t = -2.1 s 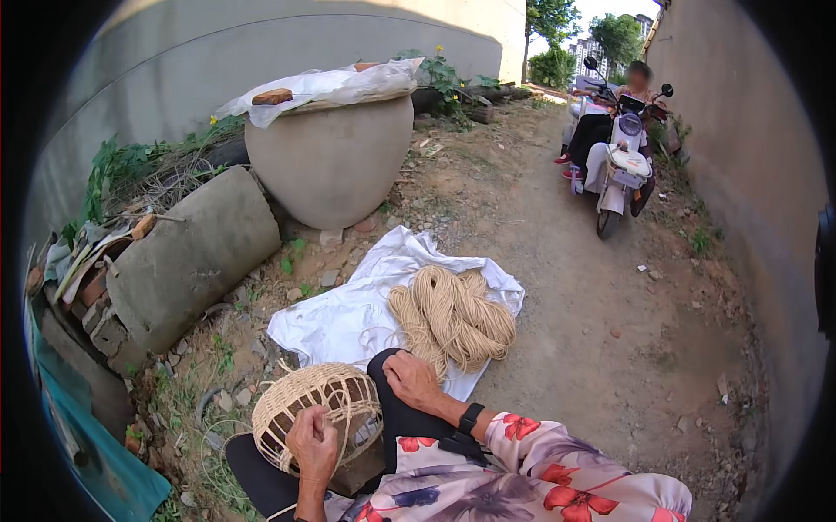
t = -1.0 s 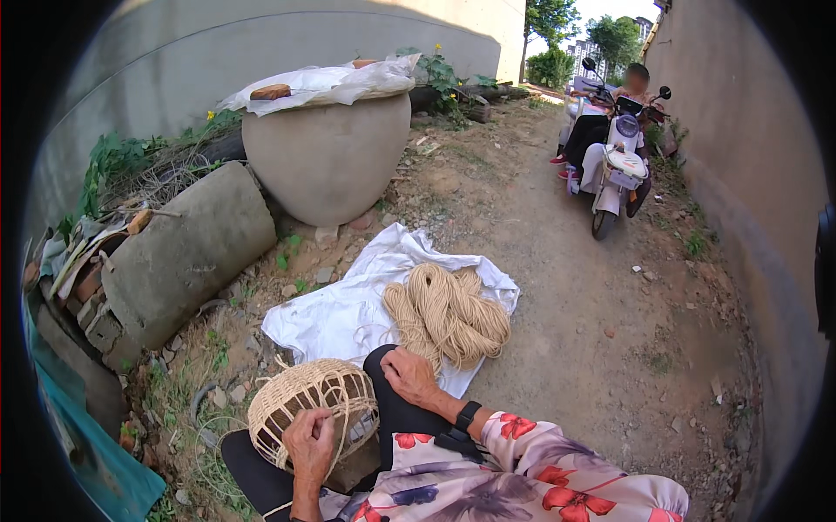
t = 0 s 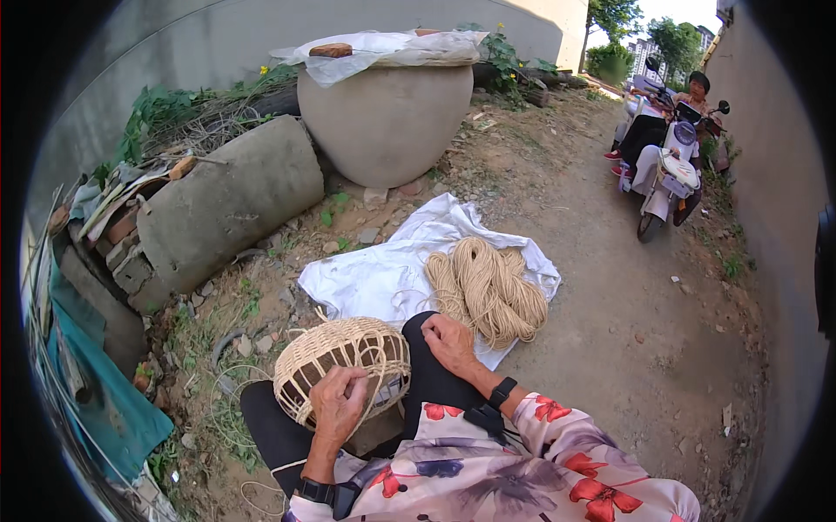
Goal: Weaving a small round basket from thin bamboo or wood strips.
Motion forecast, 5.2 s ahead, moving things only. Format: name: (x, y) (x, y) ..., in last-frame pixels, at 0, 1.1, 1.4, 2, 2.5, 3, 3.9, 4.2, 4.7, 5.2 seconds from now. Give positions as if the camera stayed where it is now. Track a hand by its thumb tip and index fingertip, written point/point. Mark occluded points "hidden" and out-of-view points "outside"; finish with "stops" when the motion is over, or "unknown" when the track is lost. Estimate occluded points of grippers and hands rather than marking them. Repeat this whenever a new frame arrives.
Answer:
long beige weaving strand: (380, 372) (355, 376) (340, 368) (323, 375) (327, 374) (398, 353) (409, 356) (405, 360) (408, 355) (248, 423)
left hand: (358, 382)/(358, 378) (326, 374)/(332, 347) (328, 376)/(330, 344) (303, 392)/(299, 370) (328, 380)/(327, 370) (300, 399)/(293, 382) (302, 394)/(295, 391) (307, 403)/(305, 401) (302, 402)/(296, 390) (190, 449)/(186, 446)
right hand: (422, 332)/(421, 325) (357, 359)/(361, 356) (350, 365)/(351, 358) (336, 373)/(334, 370) (338, 373)/(333, 365) (415, 361)/(419, 359) (436, 341)/(433, 332) (418, 360)/(416, 349) (423, 388)/(422, 373) (430, 401)/(432, 397)

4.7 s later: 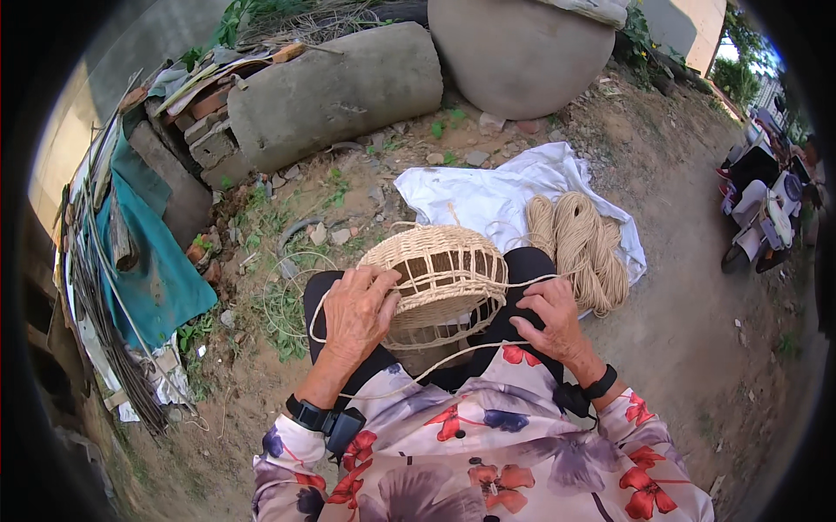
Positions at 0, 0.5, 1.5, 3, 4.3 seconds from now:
long beige weaving strand: (520, 283) (316, 301) (507, 290) (385, 312) (362, 311)
left hand: (389, 295)/(388, 280) (237, 313)/(233, 309) (359, 300)/(359, 289) (384, 316)/(384, 314) (367, 310)/(364, 314)
right hand: (516, 324)/(523, 308) (514, 340)/(519, 336) (510, 347)/(516, 336) (468, 287)/(463, 277) (491, 283)/(480, 278)

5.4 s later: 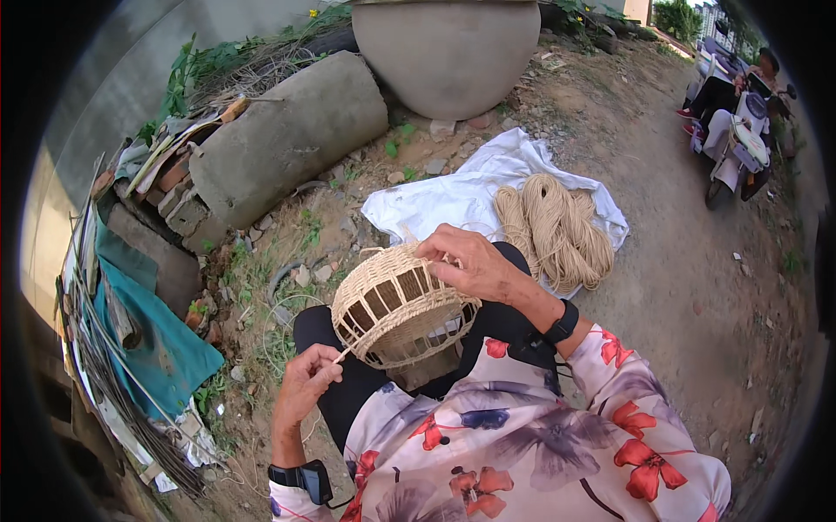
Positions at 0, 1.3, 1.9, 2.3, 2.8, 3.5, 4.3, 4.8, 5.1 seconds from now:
small round woven basket: (404, 304) (400, 301) (392, 297) (395, 298) (397, 291) (401, 302) (396, 285) (399, 282) (409, 296)
long beige weaving strand: (341, 356) (324, 363) (376, 331) (376, 308) (397, 354) (439, 343) (443, 299) (449, 298) (455, 296)
left hand: (342, 364)/(338, 361) (305, 375)/(304, 372) (350, 335)/(350, 329) (359, 324)/(363, 309) (370, 314)/(373, 293) (436, 281)/(439, 264) (428, 263)/(434, 246) (405, 282)/(407, 275) (425, 289)/(427, 274)
right hand: (436, 278)/(423, 264) (449, 309)/(442, 292) (391, 343)/(387, 338) (390, 306)/(383, 298) (380, 310)/(381, 304) (445, 283)/(445, 280) (453, 261)/(449, 263) (449, 250)/(445, 245) (456, 273)/(452, 271)

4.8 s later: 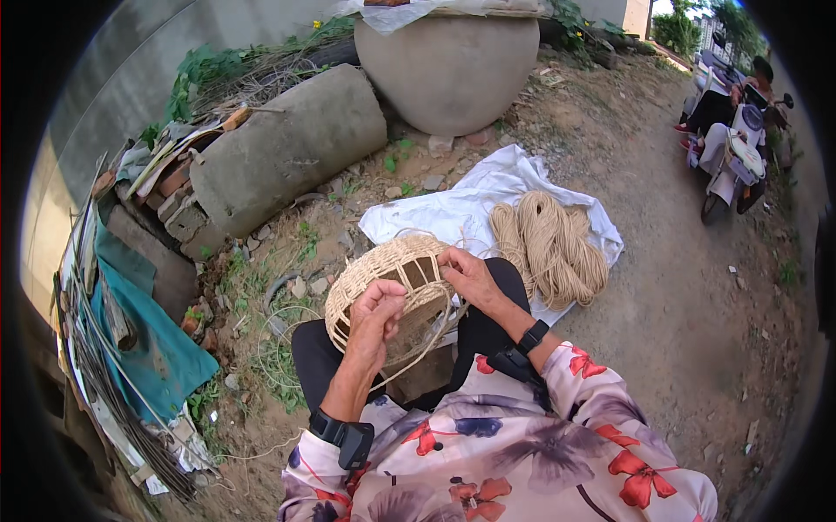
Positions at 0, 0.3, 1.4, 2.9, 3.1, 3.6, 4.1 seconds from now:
small round woven basket: (393, 298) (402, 311) (394, 307) (388, 301) (393, 305) (404, 315) (399, 321)
long beige weaving strand: (441, 315) (447, 312) (411, 282) (378, 293) (414, 283) (435, 303) (409, 335)
left hand: (398, 298)/(400, 291) (417, 306)/(420, 290) (390, 291)/(399, 260) (380, 304)/(383, 276) (385, 308)/(384, 287) (401, 308)/(399, 287) (330, 321)/(332, 304)
right hand: (443, 267)/(439, 262) (449, 290)/(446, 288) (427, 280)/(423, 280) (385, 296)/(385, 290) (438, 262)/(437, 256) (464, 291)/(462, 289) (465, 292)/(465, 289)

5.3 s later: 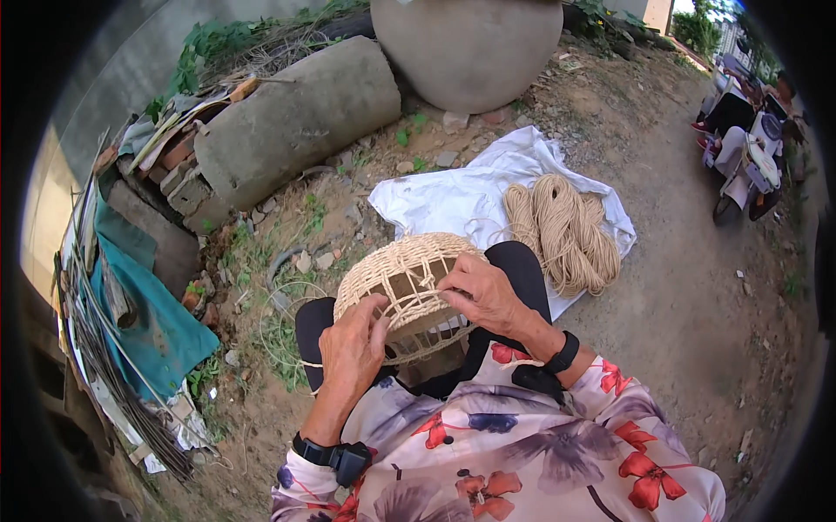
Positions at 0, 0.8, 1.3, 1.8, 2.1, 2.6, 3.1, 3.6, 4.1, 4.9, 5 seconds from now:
long beige weaving strand: (408, 300) (300, 350) (387, 316) (363, 325) (331, 348) (365, 350) (398, 304) (407, 322) (424, 326) (448, 308) (446, 309)
left hand: (387, 324)/(383, 313) (230, 365)/(219, 358) (376, 332)/(369, 323) (348, 332)/(346, 330) (321, 361)/(321, 354) (348, 351)/(339, 343) (381, 311)/(390, 286) (365, 313)/(374, 293) (383, 302)/(387, 280) (404, 305)/(413, 294) (404, 304)/(412, 293)
right hand: (448, 297)/(447, 292) (456, 292)/(439, 284) (453, 302)/(437, 297) (485, 301)/(468, 286) (471, 307)/(458, 288) (382, 360)/(369, 343) (406, 309)/(417, 307) (438, 278)/(445, 267) (501, 265)/(510, 245) (492, 266)/(501, 246) (494, 267)/(503, 247)

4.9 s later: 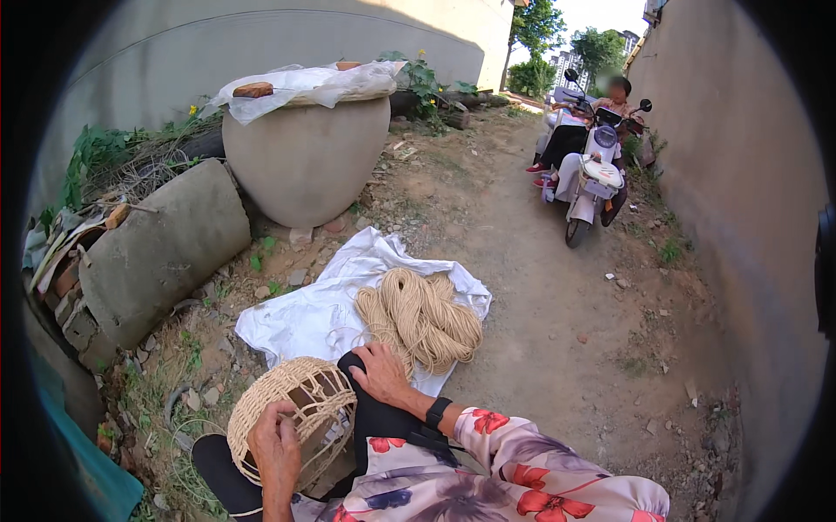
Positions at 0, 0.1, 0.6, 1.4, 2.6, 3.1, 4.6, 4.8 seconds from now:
small round woven basket: (293, 420) (292, 421) (302, 419) (292, 419) (295, 419) (295, 416) (298, 402) (301, 402)
left hand: (283, 424)/(287, 413) (283, 423)/(286, 412) (303, 416)/(303, 409) (298, 414)/(294, 411) (293, 415)/(291, 413) (304, 417)/(302, 417) (300, 414)/(295, 411) (298, 413)/(296, 408)
right hand: (353, 371)/(356, 351) (356, 371)/(359, 352) (372, 367)/(375, 347) (356, 371)/(359, 352) (361, 370)/(364, 353) (371, 367)/(373, 349) (351, 370)/(354, 354) (352, 368)/(354, 354)

